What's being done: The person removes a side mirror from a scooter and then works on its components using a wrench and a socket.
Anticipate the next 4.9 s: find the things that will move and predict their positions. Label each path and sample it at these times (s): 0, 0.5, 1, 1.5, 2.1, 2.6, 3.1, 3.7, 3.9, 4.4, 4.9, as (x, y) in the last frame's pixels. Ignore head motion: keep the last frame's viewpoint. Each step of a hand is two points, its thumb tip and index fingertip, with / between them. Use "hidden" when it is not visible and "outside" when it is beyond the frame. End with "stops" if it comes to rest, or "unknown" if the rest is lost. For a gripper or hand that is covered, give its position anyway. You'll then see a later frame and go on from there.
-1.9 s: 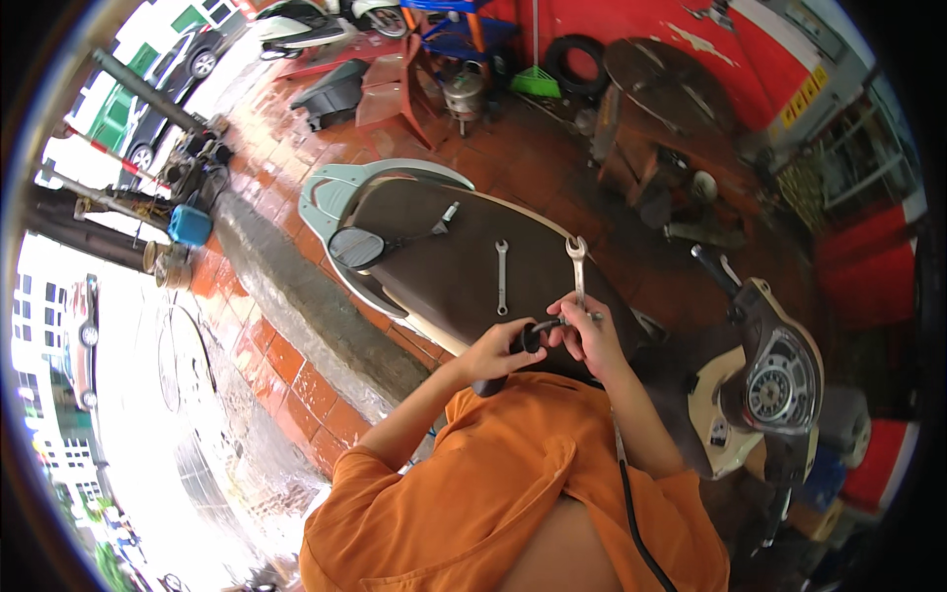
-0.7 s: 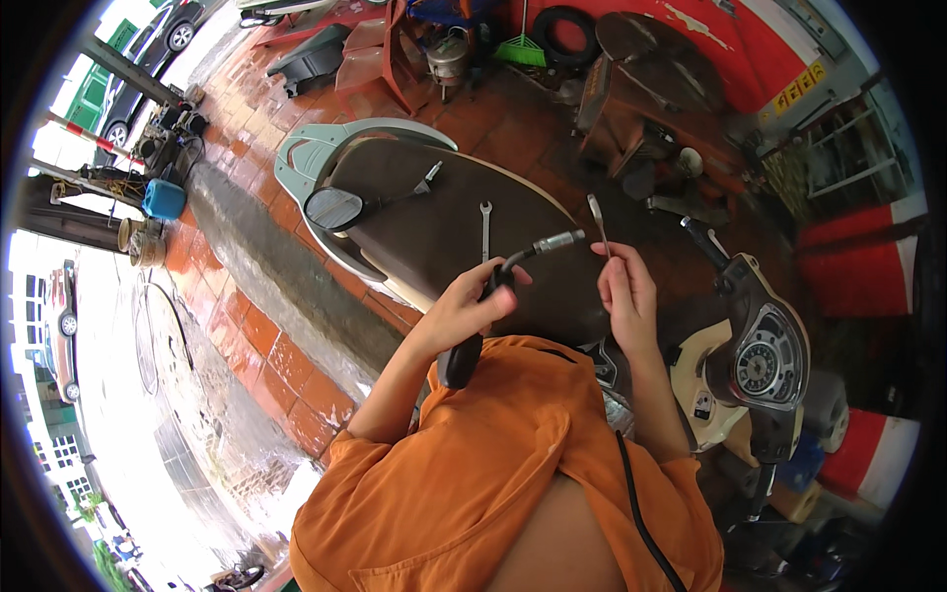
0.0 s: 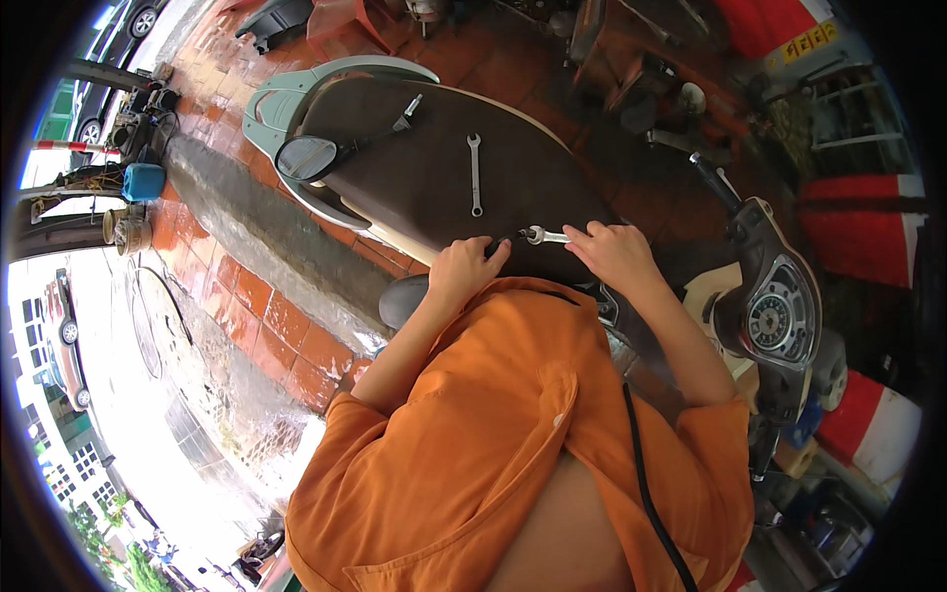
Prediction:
black side mirror with metal threaded stem: (422, 292) (416, 287) (418, 294) (420, 299) (420, 288) (428, 281) (492, 292) (473, 318) (467, 321) (474, 296) (482, 286)
large silver combination wrench: (574, 240) (566, 257) (561, 261) (557, 259) (564, 254) (582, 256) (603, 258) (592, 265) (595, 289) (605, 285) (615, 261)
left hand: (507, 244)/(487, 257) (507, 257)/(486, 266) (506, 264)/(485, 275) (507, 264)/(488, 275) (516, 265)/(495, 270) (524, 282)/(498, 284) (540, 287)/(515, 292) (545, 311)/(518, 333) (540, 322)/(514, 340) (558, 313)/(556, 301) (559, 294)/(574, 276)
right hand: (571, 249)/(570, 230) (555, 261)/(562, 250) (557, 257)/(567, 262) (557, 260)/(564, 259) (568, 255)/(571, 253) (580, 269)/(605, 245) (584, 270)/(621, 244) (571, 281)/(595, 261) (575, 314)/(597, 280) (583, 302)/(609, 280) (599, 279)/(637, 255)

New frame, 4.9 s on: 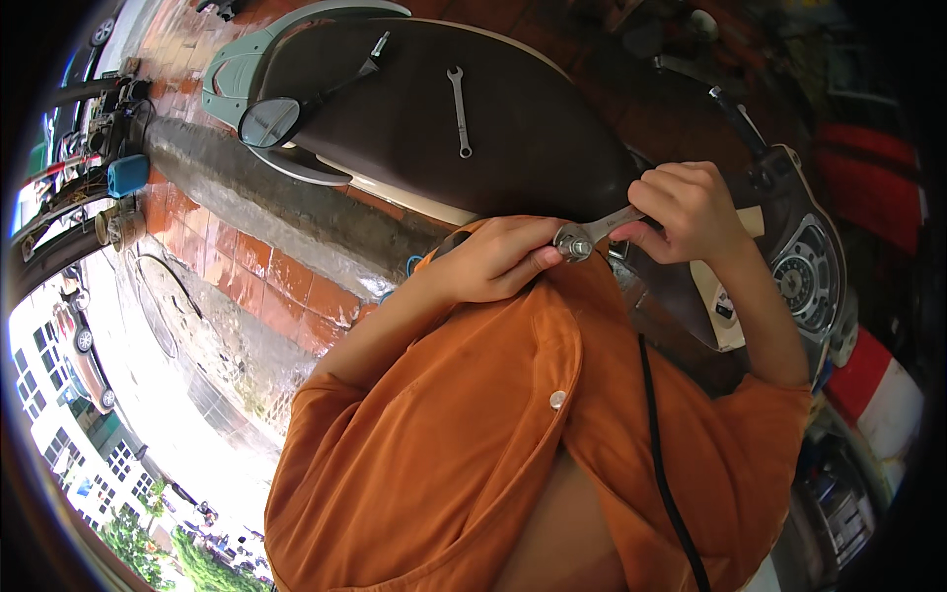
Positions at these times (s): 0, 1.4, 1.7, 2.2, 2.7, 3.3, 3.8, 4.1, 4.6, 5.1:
black side mirror with metal threaded stem: (471, 249) (454, 218) (453, 235) (438, 231) (428, 237) (429, 240) (502, 219) (459, 212) (462, 193) (458, 198)
large silver combination wrench: (627, 216) (582, 164) (564, 144) (575, 171) (579, 188) (573, 173) (582, 165) (573, 158) (600, 179) (598, 189)
left hand: (561, 255)/(579, 231) (537, 171)/(527, 184) (544, 184)/(531, 197) (552, 213)/(535, 224) (546, 221)/(532, 234) (545, 212)/(529, 227) (533, 175)/(536, 200) (537, 168)/(524, 170) (553, 148)/(539, 154) (550, 165)/(550, 154)
right hand: (609, 237)/(654, 209) (595, 134)/(592, 175) (557, 89)/(575, 127) (564, 113)/(580, 135) (589, 133)/(587, 146) (582, 136)/(577, 135) (569, 166)/(598, 158) (565, 164)/(587, 176) (602, 182)/(601, 196) (602, 192)/(600, 199)

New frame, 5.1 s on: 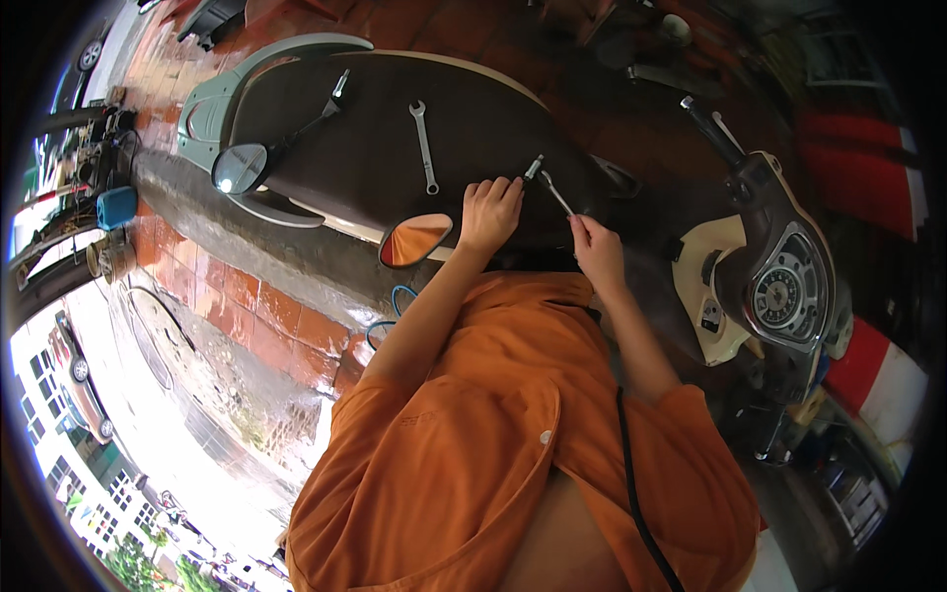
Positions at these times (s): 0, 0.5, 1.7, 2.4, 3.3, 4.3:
black side mirror with metal threaded stem: (429, 234) (430, 230) (489, 153) (514, 136) (516, 140) hidden
large silver combination wrench: (571, 213) (576, 203) (587, 226) (568, 238) (567, 315) (590, 274)
left hand: (520, 193)/(519, 181) (521, 186)/(520, 177) (545, 255)/(563, 239) (550, 216)/(571, 167) (532, 228)/(576, 177) unknown
right hand: (575, 216)/(574, 223) (582, 206)/(579, 195) (561, 256)/(568, 245) (536, 242)/(544, 241) (552, 334)/(556, 326) (626, 273)/(598, 281)

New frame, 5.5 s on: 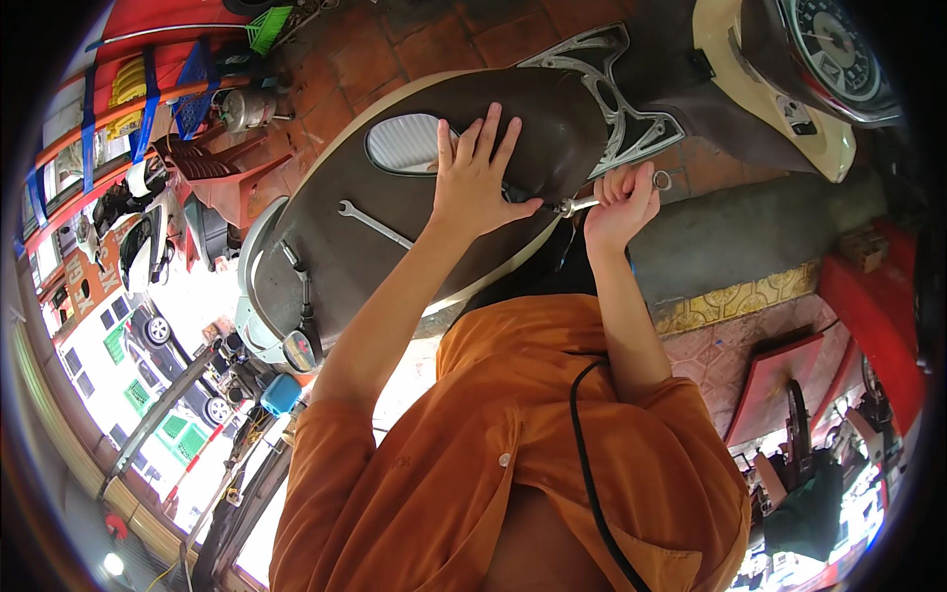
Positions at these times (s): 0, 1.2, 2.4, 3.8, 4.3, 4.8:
black side mirror with metal threaded stem: (425, 149) (400, 201) (367, 163) (302, 330) (357, 355) (347, 403)
large silver combination wrench: (610, 195) (591, 218) (522, 126) (484, 315) (642, 219) (489, 284)
left hand: (536, 204)/(519, 119) (508, 226)/(472, 163) (470, 168)/(468, 145) (397, 334)/(398, 311) (362, 323)/(393, 329) (391, 366)/(394, 355)
right hand: (651, 161)/(632, 196) (620, 211)/(592, 218) (531, 77)/(532, 121) (424, 299)/(438, 282) (601, 186)/(580, 185) (431, 309)/(433, 265)

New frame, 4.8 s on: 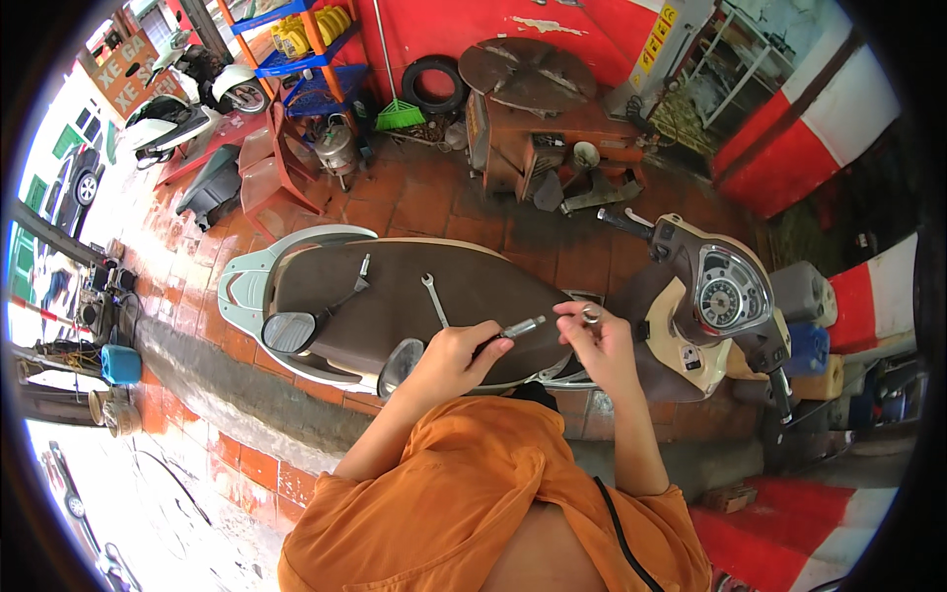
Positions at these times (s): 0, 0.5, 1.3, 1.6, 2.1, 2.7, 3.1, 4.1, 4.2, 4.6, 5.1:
black side mirror with metal threaded stem: (414, 363) (412, 371) (411, 366) (412, 369) (411, 370) (412, 368) (411, 370) (394, 370) (394, 370) (393, 372) (437, 389)
large silver combination wrench: (589, 321) (556, 341) (556, 373) (551, 371) (548, 367) (548, 365) (549, 348) (530, 372) (530, 372) (551, 342) (542, 352)
left hand: (508, 342)/(494, 346) (510, 370)/(496, 368) (508, 382)/(499, 377) (509, 378)/(497, 374) (507, 375)/(495, 373) (509, 380)/(502, 375) (511, 367)/(503, 365) (504, 365)/(488, 365) (504, 365)/(488, 364) (497, 360)/(486, 358) (477, 322)/(485, 343)
right hand: (562, 320)/(559, 311) (524, 357)/(525, 353) (525, 378)/(522, 357) (521, 377)/(518, 356) (522, 370)/(520, 352) (517, 381)/(515, 361) (516, 357)/(514, 355) (509, 329)/(510, 353) (510, 328)/(511, 352) (535, 320)/(538, 312) (551, 369)/(531, 363)

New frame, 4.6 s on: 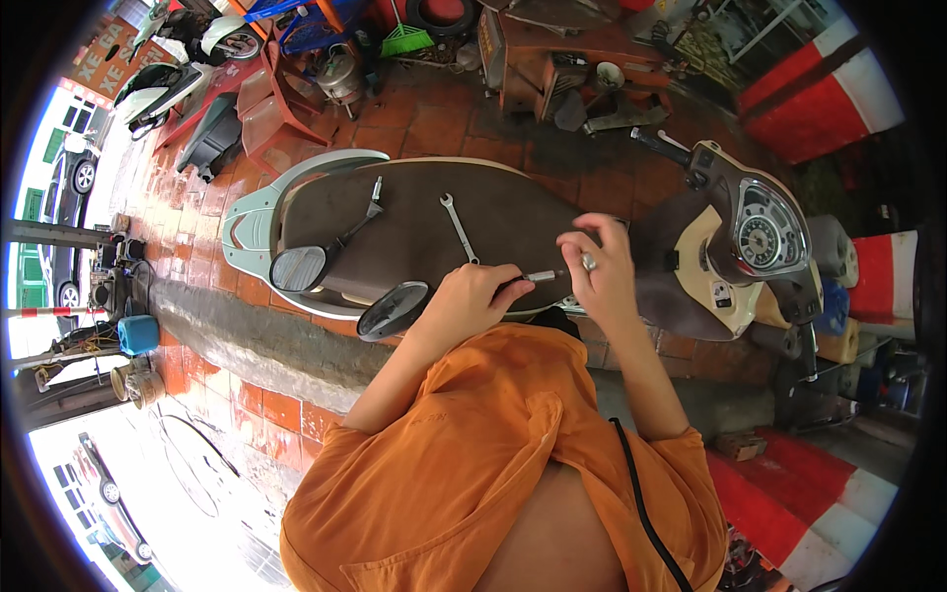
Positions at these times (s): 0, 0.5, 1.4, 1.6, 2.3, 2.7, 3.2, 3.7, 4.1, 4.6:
black side mirror with metal threaded stem: (411, 305) (461, 321) (471, 320) (471, 322) (469, 317) (462, 314) (445, 322) (447, 330) (442, 348) (465, 346)
large silver combination wrench: (587, 268) (576, 278) (562, 294) (567, 298) (557, 300) (560, 294) (554, 296) (557, 305) (567, 333) (570, 306)
left hand: (526, 287)/(514, 285) (503, 244)/(513, 268) (516, 250)/(517, 262) (521, 252)/(520, 265) (520, 252)/(516, 262) (515, 254)/(509, 259) (516, 262)/(506, 262) (519, 269)/(509, 278) (532, 297)/(522, 301) (524, 266)/(524, 286)
right hand: (571, 243)/(572, 234) (586, 298)/(563, 291) (571, 315)/(562, 301) (575, 312)/(562, 301) (565, 313)/(555, 304) (571, 306)/(558, 300) (562, 309)/(549, 305) (562, 312)/(558, 327) (573, 337)/(568, 352) (578, 314)/(573, 331)

